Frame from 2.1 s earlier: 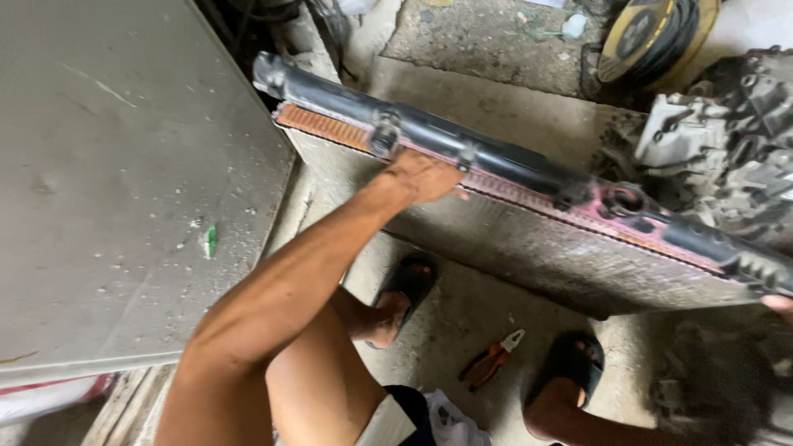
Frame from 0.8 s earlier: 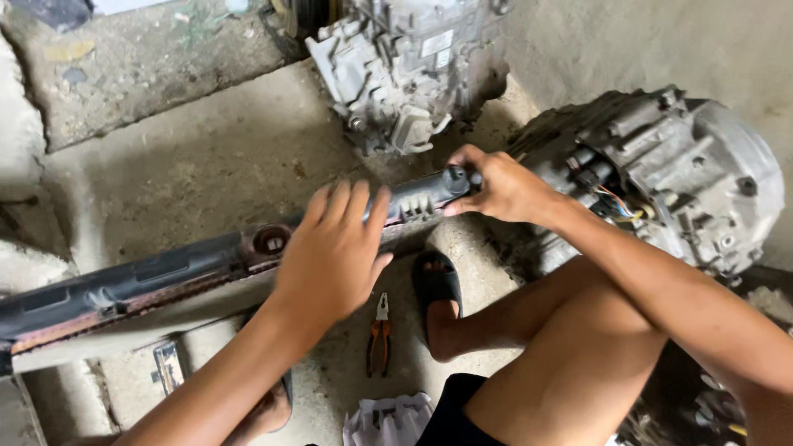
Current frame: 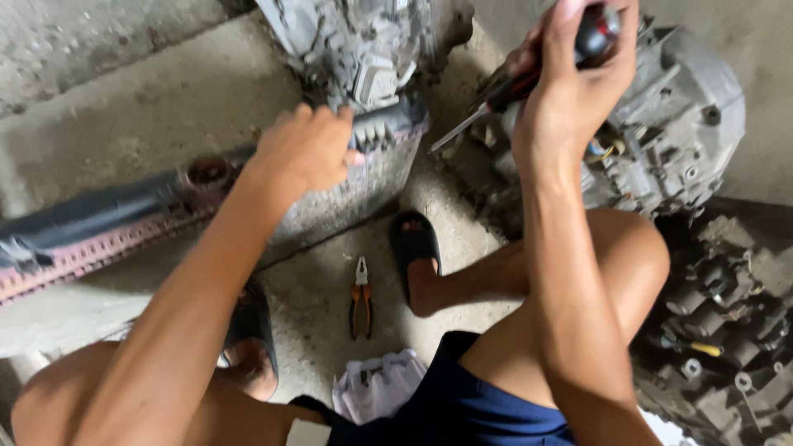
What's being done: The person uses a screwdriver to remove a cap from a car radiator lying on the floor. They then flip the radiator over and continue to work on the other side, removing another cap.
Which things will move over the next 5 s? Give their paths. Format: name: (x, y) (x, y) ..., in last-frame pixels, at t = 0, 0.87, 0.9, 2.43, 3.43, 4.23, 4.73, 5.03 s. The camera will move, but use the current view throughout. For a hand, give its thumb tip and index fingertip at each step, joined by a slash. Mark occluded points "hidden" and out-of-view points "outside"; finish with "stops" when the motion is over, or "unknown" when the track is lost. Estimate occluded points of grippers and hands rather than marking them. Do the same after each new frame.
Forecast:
car radiator with black plastic tank: (211, 204) (197, 203) (195, 205) (197, 220) (259, 203) (274, 201) (303, 199) (309, 199)
screwdriver with black and red handle: (520, 87) (511, 117) (511, 118) hidden (512, 72) (497, 47) (545, 50) (517, 63)
left hand: (358, 162)/(340, 119) (352, 153)/(337, 120) (352, 154)/(339, 119) (357, 157)/(359, 123) (351, 194)/(333, 140) (347, 197)/(329, 155) (332, 192)/(325, 153) (324, 186)/(325, 153)
right hand: outside/(571, 9) (576, 45)/(564, 57) (580, 44)/(564, 58) outside (573, 6)/(558, 47) (470, 18)/(467, 59) outside/(555, 40) (574, 6)/(543, 52)

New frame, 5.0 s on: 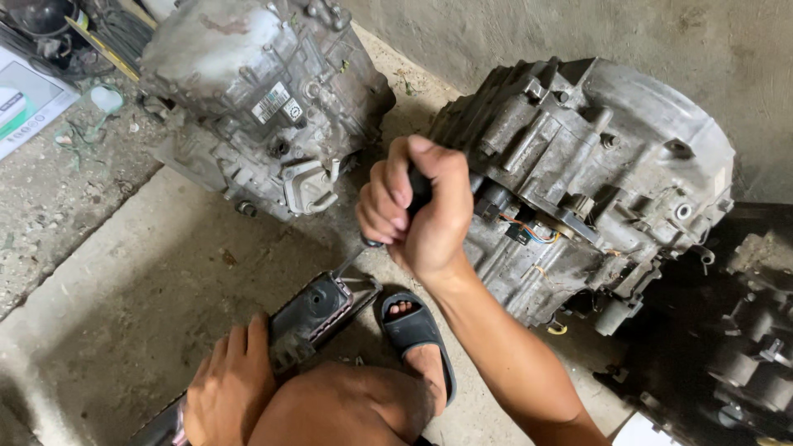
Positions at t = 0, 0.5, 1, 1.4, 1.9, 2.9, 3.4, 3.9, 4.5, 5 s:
car radiator with black plastic tank: (248, 378) (247, 381) (258, 365) (253, 363) (253, 366) (255, 376) (178, 431) (251, 372) (248, 385) (175, 435)
screwdriver with black and red handle: (382, 229) (322, 233) (317, 273) (379, 216) (360, 210) (271, 216) (233, 285) (352, 207) (292, 244) (248, 296)
left hand: (263, 353)/(256, 316) (287, 372)/(261, 312) (253, 349)/(254, 321) (255, 354)/(253, 318) (256, 358)/(255, 321) (258, 359)/(259, 324) (262, 365)/(261, 354) (260, 355)/(259, 327) (259, 353)/(259, 339) (272, 377)/(268, 358)
right hand: (424, 145)/(412, 201) (266, 215)/(276, 251) (258, 255)/(261, 252) (434, 128)/(418, 187) (382, 115)/(372, 174) (214, 212)/(226, 248) (193, 287)/(228, 317) (363, 110)/(370, 163) (251, 247)/(294, 285) (199, 304)/(253, 338)

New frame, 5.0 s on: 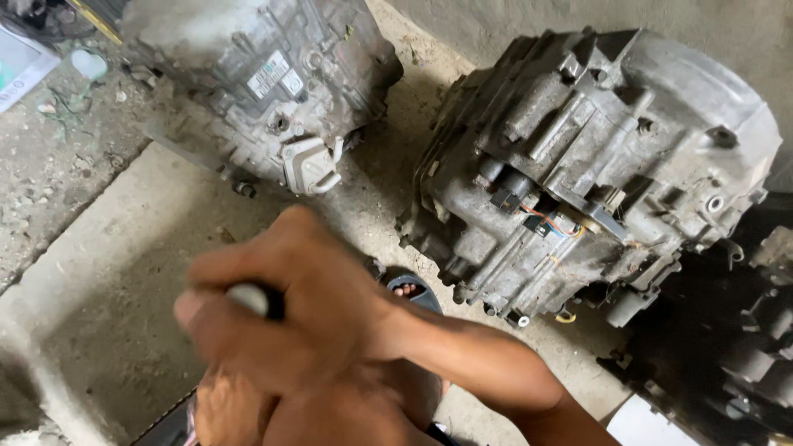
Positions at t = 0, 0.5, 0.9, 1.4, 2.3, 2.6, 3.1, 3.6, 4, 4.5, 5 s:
car radiator with black plastic tank: (180, 421) (259, 357) (251, 365) (169, 425) outside (151, 439) (188, 389) (121, 383) (87, 434) outside outside
screwdriver with black and red handle: (255, 301) (388, 200) (379, 200) (260, 314) (352, 252) (344, 224) (385, 186) (375, 265) (335, 414) outside outside
left hand: (277, 362)/(272, 343) (261, 342)/(261, 311) (257, 348)/(258, 315) (270, 366)/(266, 343) (276, 376)/(201, 314) outside/(24, 442) outside/(76, 428) outside outside outside outside
right hand: (200, 314)/(262, 346) (419, 93)/(424, 152) (350, 125)/(365, 205) (220, 331)/(267, 353) (352, 298)/(312, 252) (353, 279)/(322, 227) (389, 236)/(382, 190) (360, 303)/(361, 252) (306, 439)/(310, 387) outside/(302, 428) outside/(293, 437)

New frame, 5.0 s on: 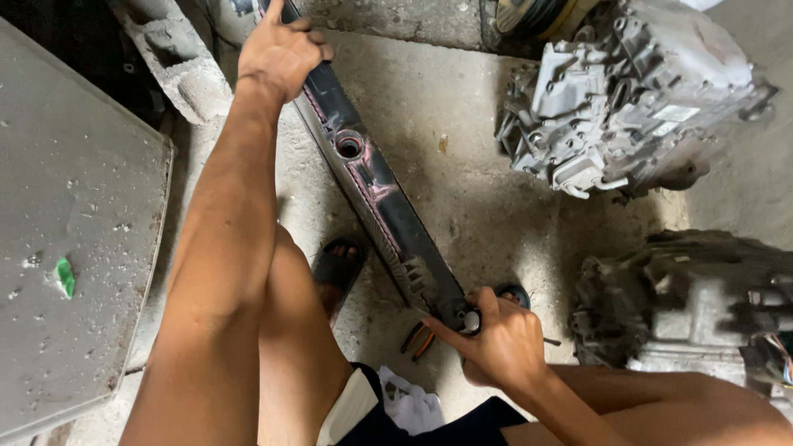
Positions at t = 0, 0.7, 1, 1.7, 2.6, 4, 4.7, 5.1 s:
car radiator with black plastic tank: (356, 167) (357, 161) (352, 167) (374, 174) (366, 184) (375, 191) (379, 196) (386, 194)
screwdriver with black and red handle: (483, 325) (492, 322) (585, 359) (591, 366) (528, 416) (540, 388) (520, 365) (510, 341)
left hand: (307, 54)/(324, 54) (414, 318)/(480, 251) (417, 307)/(444, 276) (420, 292)/(474, 272) (433, 309)/(454, 295) (437, 308)/(460, 291) (443, 310)/(464, 299) (447, 310)/(464, 297)
right hand: (434, 322)/(478, 302) (449, 331)/(483, 300) (601, 343)/(610, 338) (752, 402)/(661, 410) outside outside (600, 402)/(559, 412) (594, 341)/(552, 365)

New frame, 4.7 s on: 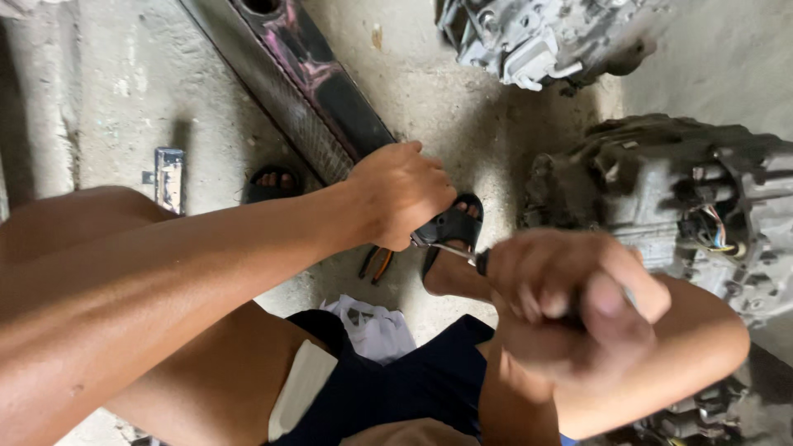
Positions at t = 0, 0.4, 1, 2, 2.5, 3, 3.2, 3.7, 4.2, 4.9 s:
screwdriver with black and red handle: (508, 273) (498, 247) (532, 295) (516, 240) (536, 253) (527, 271) (519, 247) (513, 224) (538, 285) (514, 324)
left hand: (401, 226)/(422, 210) (404, 225)/(422, 208) (394, 220)/(412, 204) (394, 218)/(412, 205) (392, 216)/(410, 200) (391, 217)/(407, 201) (393, 220)/(412, 205) (396, 218)/(413, 203) (391, 220)/(415, 200) (399, 224)/(424, 200)
right hand: (610, 299)/(553, 315) (608, 231)/(546, 266) (672, 349)/(607, 351) (634, 203)/(573, 242) (676, 242)/(618, 276) (665, 296)/(598, 306) (642, 239)/(577, 262) (627, 173)/(570, 220) (684, 312)/(616, 340) (529, 357)/(532, 316)

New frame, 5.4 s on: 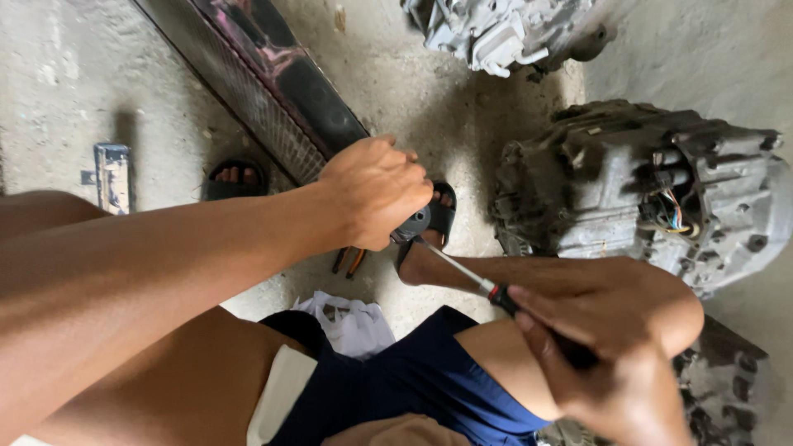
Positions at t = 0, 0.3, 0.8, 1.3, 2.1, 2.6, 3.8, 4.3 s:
car radiator with black plastic tank: (266, 87) (262, 80) (236, 52) (217, 1) outside (211, 5) (262, 70) (260, 62)
screwdriver with black and red handle: (508, 301) (517, 275) (466, 237) (526, 277) (545, 271) (521, 268) (508, 230) (503, 198)
left hand: (383, 225)/(413, 197) (388, 228)/(396, 206) (364, 223)/(392, 197) (361, 203)/(392, 179) (346, 189)/(382, 174) (353, 208)/(381, 192) (369, 213)/(387, 201) (366, 211)/(387, 200)
right hand: (522, 324)/(518, 289) (539, 296)/(526, 268) (511, 244)/(491, 225) (652, 284)/(613, 316) (702, 333)/(631, 353) (652, 318)/(586, 332) (599, 211)/(549, 253) (533, 150)/(502, 184)

